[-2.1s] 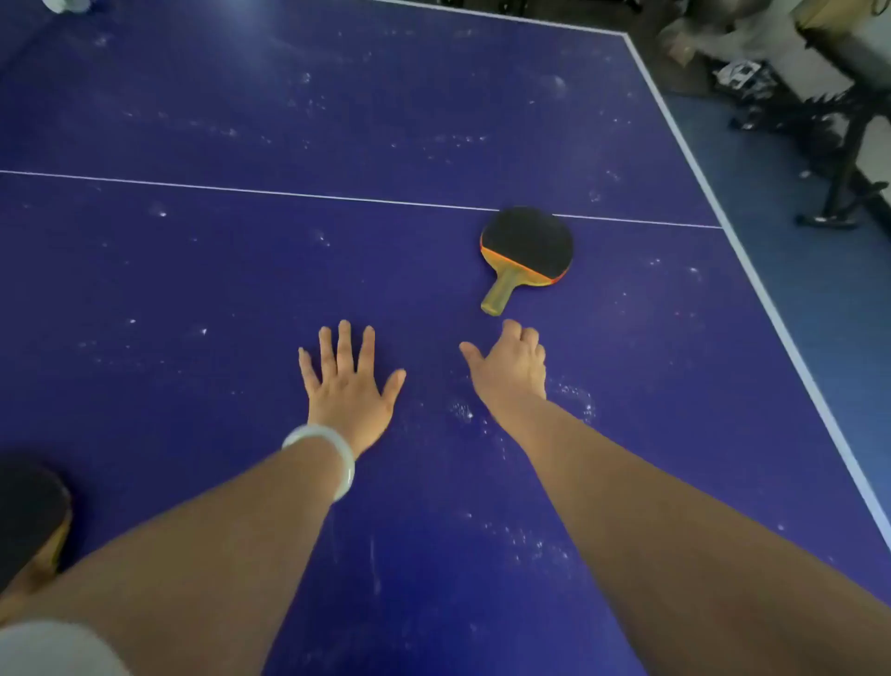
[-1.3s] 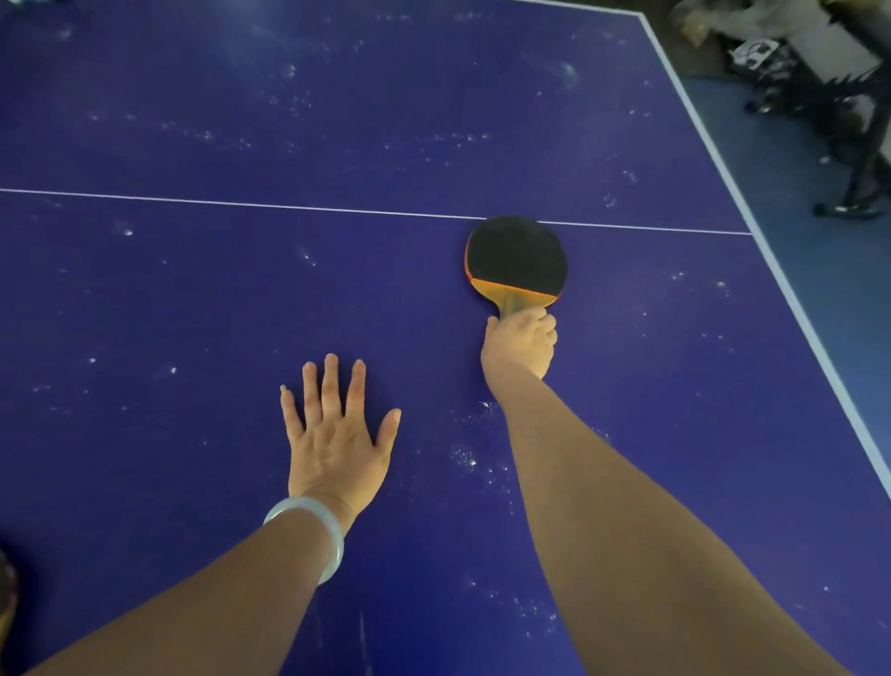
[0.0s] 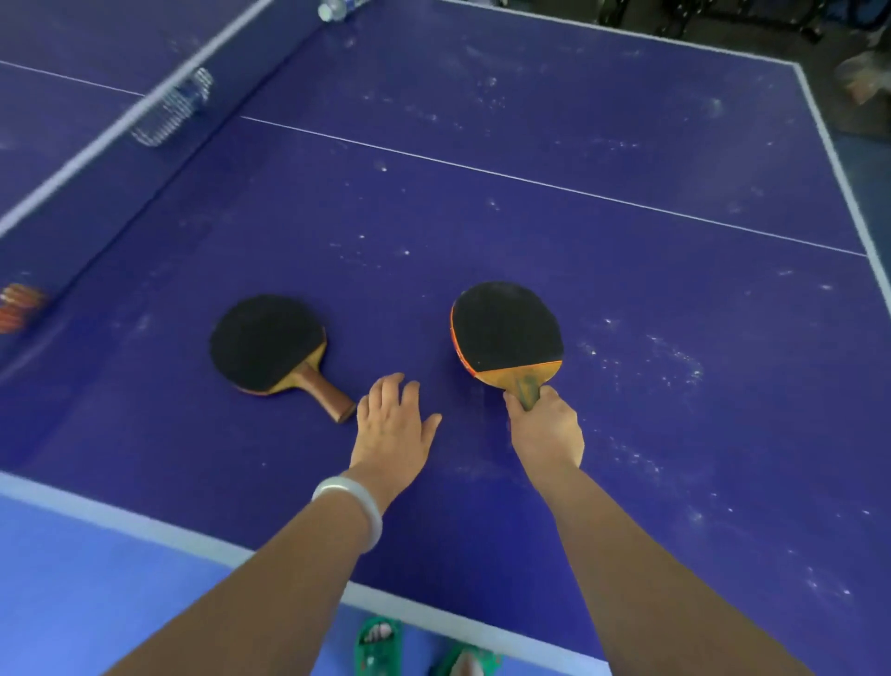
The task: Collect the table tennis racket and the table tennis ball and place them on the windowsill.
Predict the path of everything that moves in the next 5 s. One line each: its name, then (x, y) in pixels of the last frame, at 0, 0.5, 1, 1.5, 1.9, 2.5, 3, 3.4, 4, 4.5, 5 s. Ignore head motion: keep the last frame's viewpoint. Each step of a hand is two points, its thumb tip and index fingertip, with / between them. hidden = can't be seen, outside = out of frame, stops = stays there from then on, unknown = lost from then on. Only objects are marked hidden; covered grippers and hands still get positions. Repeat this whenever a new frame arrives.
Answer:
black racket with olive handle: (508, 337) (398, 326) (376, 311) (353, 321) (209, 402) outside hidden hidden hidden hidden hidden
black racket with reddish-brown handle: (274, 348) (274, 348) (276, 350) (269, 372) (142, 466) outside outside hidden hidden hidden hidden
left hand: (434, 412)/(413, 380) (347, 387)/(288, 396) (326, 379)/(287, 401) (296, 416)/(280, 429) (175, 539)/(158, 567) outside outside outside unknown
right hand: (513, 388)/(530, 405) (419, 375)/(442, 387) (403, 358)/(427, 366) (386, 365)/(411, 370) (282, 435)/(312, 432) outside outside outside outside unknown

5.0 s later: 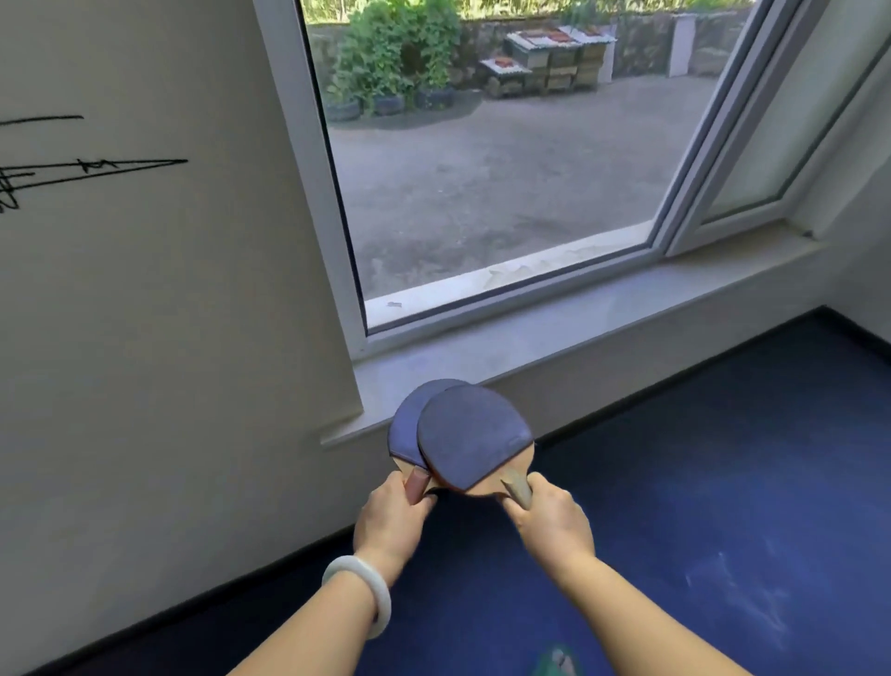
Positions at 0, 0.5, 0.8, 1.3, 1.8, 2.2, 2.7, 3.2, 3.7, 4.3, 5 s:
black racket with olive handle: (476, 440) (450, 359) (427, 354) (412, 361) (411, 366) (411, 366) (416, 362) (416, 362) (416, 362) hidden hidden
black racket with reddish-brown handle: (408, 429) (400, 371) (388, 370) (397, 397) (398, 402) (400, 402) hidden hidden hidden hidden hidden
left hand: (429, 494)/(411, 498) (431, 403)/(421, 412) (419, 392)/(409, 397) (416, 401)/(396, 404) (412, 404)/(394, 407) (410, 407)/(395, 407) (423, 382)/(412, 383) (506, 351)/(498, 349) (693, 415)/(692, 406) outside outside
right hand: (504, 492)/(528, 506) (481, 390)/(496, 391) (455, 379)/(468, 381) (434, 385)/(449, 386) (435, 391)/(450, 391) (440, 381)/(456, 383) (462, 366)/(469, 366) (572, 352)/(573, 348) (818, 496)/(814, 486) outside outside

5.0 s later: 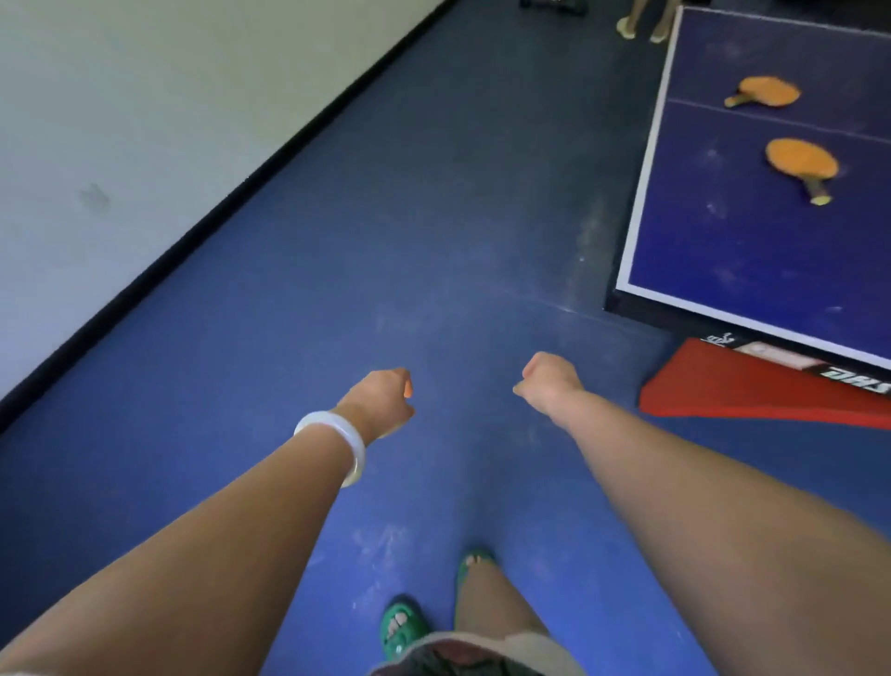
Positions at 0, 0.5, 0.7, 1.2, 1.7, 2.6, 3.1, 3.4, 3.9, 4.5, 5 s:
orange racket: (803, 162) (803, 162) (803, 162) (803, 162) (803, 162) (801, 156) (800, 152) (804, 151) (801, 121) (796, 119) (792, 114)
left hand: (403, 404)/(404, 394) (500, 275)/(500, 263) (541, 250)/(541, 239) (608, 191)/(612, 186) (682, 170)/(687, 167) (744, 154)/(774, 129) (744, 155)/(772, 131) (744, 155)/(774, 131) (756, 122)/(762, 110) (759, 106)/(737, 97) (739, 98)/(728, 97)
right hand: (536, 390)/(537, 385) (599, 303)/(602, 296) (625, 281)/(632, 279) (670, 253)/(678, 253) (720, 221)/(728, 224) (803, 179)/(837, 188) (785, 183)/(801, 188) (780, 186)/(784, 183) (769, 150)/(765, 155) (763, 147)/(762, 153) (755, 141)/(754, 147)

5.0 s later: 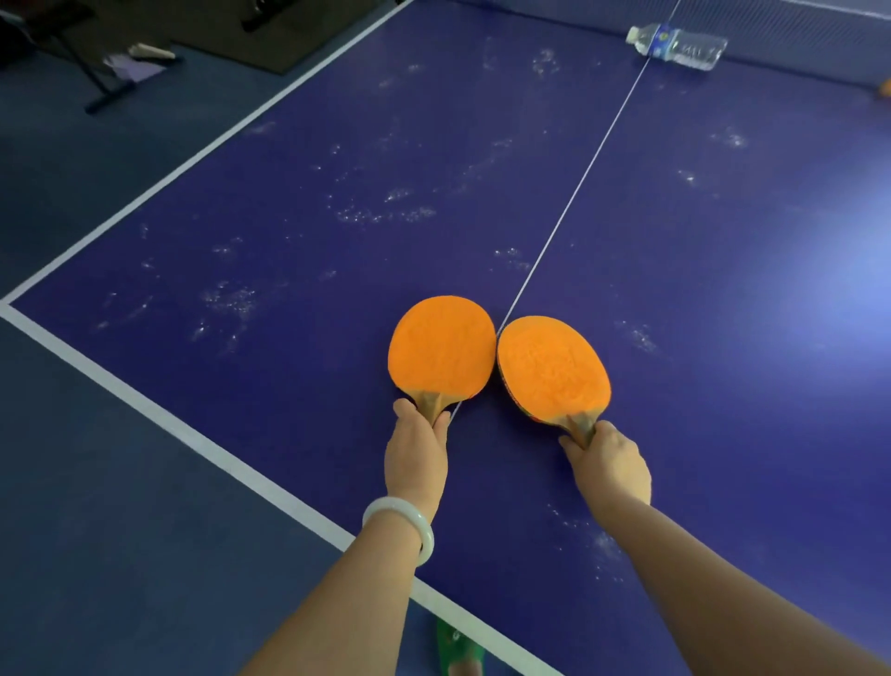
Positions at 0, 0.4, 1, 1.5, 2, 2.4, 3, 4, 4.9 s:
orange racket: (554, 372) (656, 415) outside outside outside hidden hidden hidden outside
orange racket: (441, 351) (518, 380) outside outside outside outside outside outside outside
left hand: (443, 409)/(423, 420) (501, 443)/(482, 456) outside outside outside outside outside outside outside
right hand: (567, 437)/(590, 451) (663, 487)/(688, 512) outside outside outside outside outside outside outside

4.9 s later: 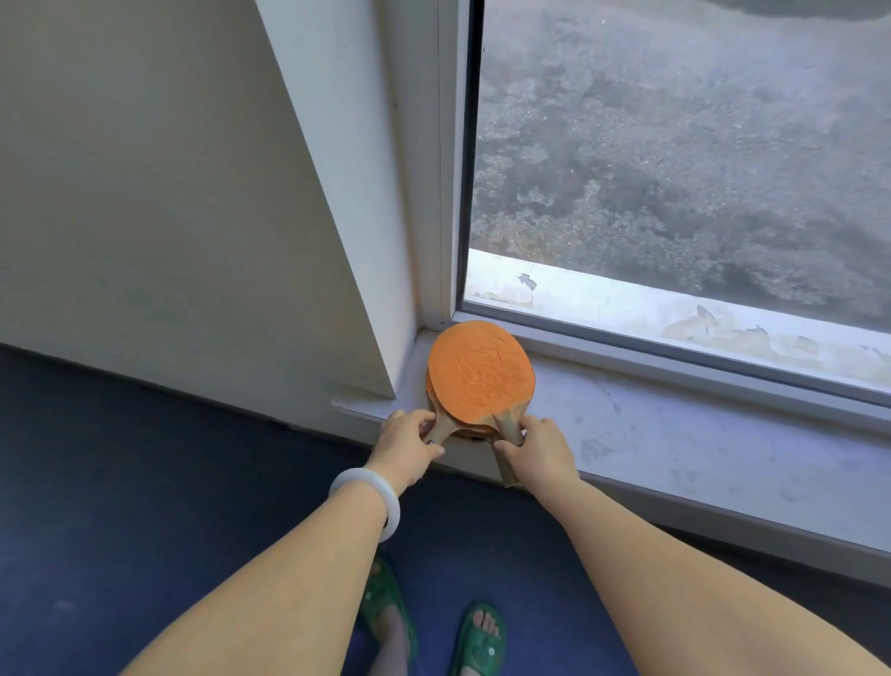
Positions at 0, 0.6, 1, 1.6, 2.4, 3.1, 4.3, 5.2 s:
left hand: (439, 443)/(433, 412) (425, 450)/(434, 414) (423, 452)/(432, 417) (308, 520)/(310, 501) outside unknown
right hand: (497, 438)/(513, 430) (507, 436)/(521, 417) (511, 434)/(521, 414) (396, 458)/(399, 435) outside outside unknown

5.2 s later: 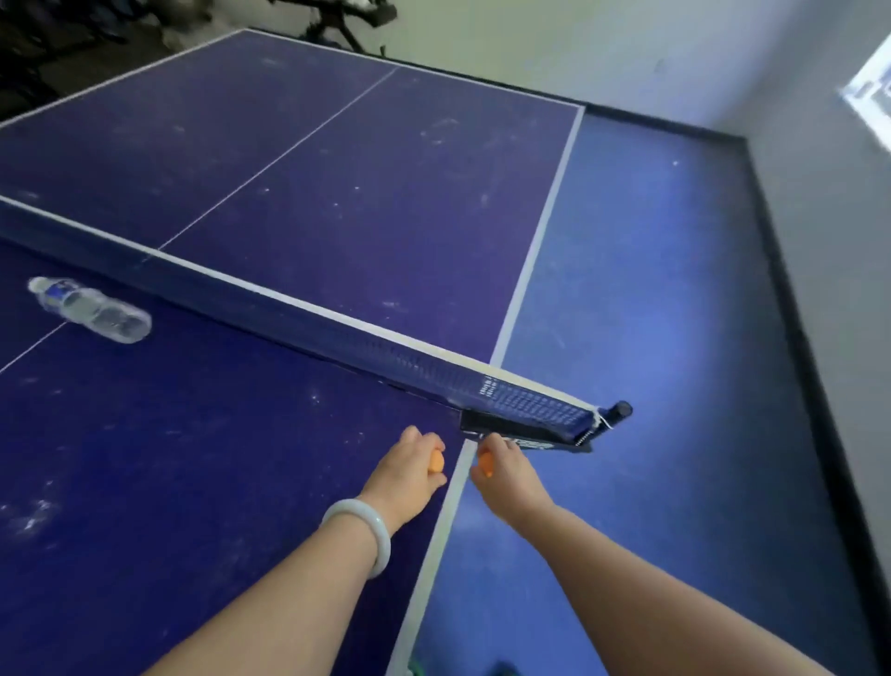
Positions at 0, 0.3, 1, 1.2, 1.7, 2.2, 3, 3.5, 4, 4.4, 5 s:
orange table tennis ball: (436, 461) (575, 516) outside outside hidden hidden hidden hidden hidden hidden hidden
orange table tennis ball: (486, 461) (641, 542) outside hidden hidden hidden hidden hidden hidden hidden hidden
left hand: (441, 469)/(441, 447) (577, 531)/(578, 503) outside outside unknown
right hand: (479, 464)/(482, 459) (623, 541)/(635, 532) outside unknown

